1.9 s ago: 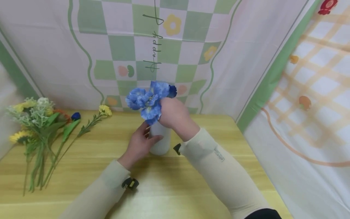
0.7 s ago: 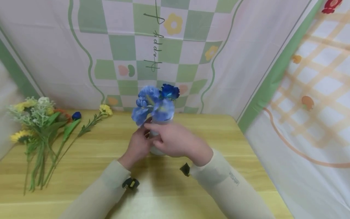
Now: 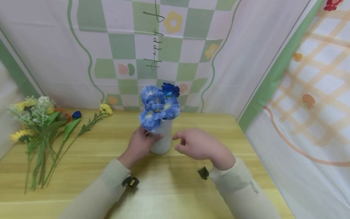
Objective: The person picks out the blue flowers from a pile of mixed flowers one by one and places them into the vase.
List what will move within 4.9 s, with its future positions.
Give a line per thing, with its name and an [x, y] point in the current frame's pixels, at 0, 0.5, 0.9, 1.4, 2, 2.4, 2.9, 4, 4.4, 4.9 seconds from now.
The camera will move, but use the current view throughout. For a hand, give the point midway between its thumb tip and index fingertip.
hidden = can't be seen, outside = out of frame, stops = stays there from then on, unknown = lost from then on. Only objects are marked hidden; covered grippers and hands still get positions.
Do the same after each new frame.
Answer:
blue tulip: [67, 132] [67, 132] [67, 132] [67, 132] [68, 131] [67, 132] [72, 117] [171, 133] [191, 152] [197, 151]
left hand: [166, 128] [159, 134] [128, 147] [79, 143] [64, 149] [63, 150] [69, 138] [159, 155] [175, 167] [176, 170]
right hand: [181, 143] [200, 154] [211, 166] [217, 160] [216, 164] [217, 163] [217, 163] [184, 163] [183, 160] [192, 156]

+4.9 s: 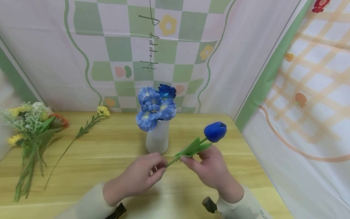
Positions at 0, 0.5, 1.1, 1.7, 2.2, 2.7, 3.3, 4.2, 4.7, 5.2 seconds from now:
light blue iris flower: [154, 109] [154, 109] [154, 109] [154, 109] [154, 109] [154, 109] [154, 109] [143, 108] [144, 107] [156, 103]
blue tulip: [191, 150] [235, 127] [236, 123] [171, 106] [152, 107] [141, 101] [143, 102] [146, 101] stops
left hand: [173, 170] [166, 163] [156, 137] [162, 131] stops
right hand: [188, 155] [221, 131] [218, 121] [172, 114] [162, 117] [161, 114] [162, 109] [155, 101] [157, 99] unknown

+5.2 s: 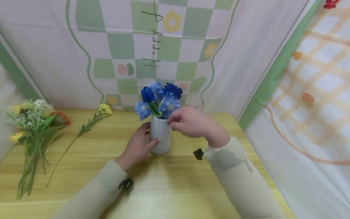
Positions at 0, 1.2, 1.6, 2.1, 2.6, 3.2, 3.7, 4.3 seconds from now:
light blue iris flower: [159, 103] [159, 103] [154, 99] [155, 97] [153, 97] [158, 96] stops
left hand: [163, 131] [163, 131] [163, 131] [163, 130] [163, 131] [163, 131] [160, 126] [152, 127]

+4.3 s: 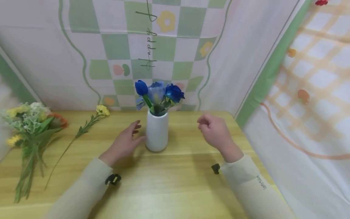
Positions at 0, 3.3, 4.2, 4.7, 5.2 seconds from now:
orange sunflower: [59, 121] [59, 121] [76, 127] [29, 107] [32, 114]
left hand: [149, 127] [54, 147] [59, 150] [42, 129] unknown
right hand: [208, 124] [221, 142] [221, 143] stops

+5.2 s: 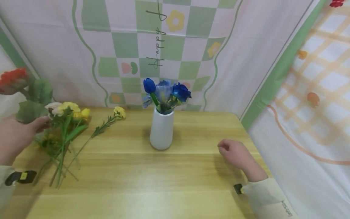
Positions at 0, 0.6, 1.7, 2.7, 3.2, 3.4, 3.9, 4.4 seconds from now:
orange sunflower: [45, 108] [47, 115] [71, 116] [68, 115] [66, 116] [62, 114] [57, 101] [62, 92]
yellow carnation: [68, 116] [68, 116] [35, 110] [38, 98] [102, 132] [102, 127] stops

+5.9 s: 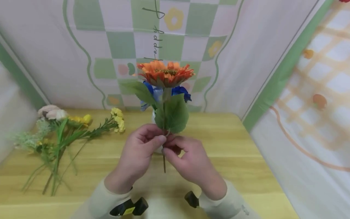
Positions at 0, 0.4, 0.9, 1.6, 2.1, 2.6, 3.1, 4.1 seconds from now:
orange sunflower: [165, 100] [170, 100] [171, 99] [166, 101] [180, 108] [196, 112] [196, 108] [253, 64]
left hand: [172, 135] [176, 135] [177, 141] [177, 144] [176, 149] [180, 152] [180, 155] [165, 121]
right hand: [172, 149] [175, 146] [177, 146] [175, 151] [179, 150] [184, 143] [190, 132] [213, 92]

